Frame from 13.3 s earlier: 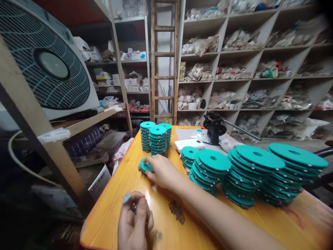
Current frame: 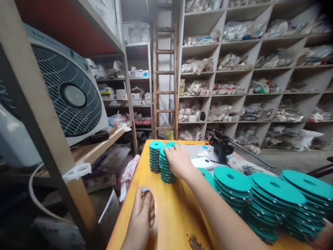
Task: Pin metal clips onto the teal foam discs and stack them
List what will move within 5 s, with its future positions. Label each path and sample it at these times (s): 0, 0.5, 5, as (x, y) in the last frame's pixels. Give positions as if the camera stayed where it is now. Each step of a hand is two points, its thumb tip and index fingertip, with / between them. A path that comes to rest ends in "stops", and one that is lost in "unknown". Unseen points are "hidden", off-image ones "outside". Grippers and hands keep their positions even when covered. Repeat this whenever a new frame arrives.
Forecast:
small teal foam disc: (166, 151) (165, 202) hidden
left hand: (150, 190)/(150, 199) (151, 191)/(151, 191) unknown
right hand: (168, 159)/(166, 155) (160, 204)/(160, 199) (184, 166)/(189, 163)

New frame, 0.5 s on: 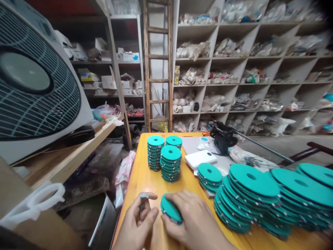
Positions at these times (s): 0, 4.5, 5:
right hand: (168, 216)/(166, 208) (192, 165)/(197, 161) (166, 162)/(168, 154)

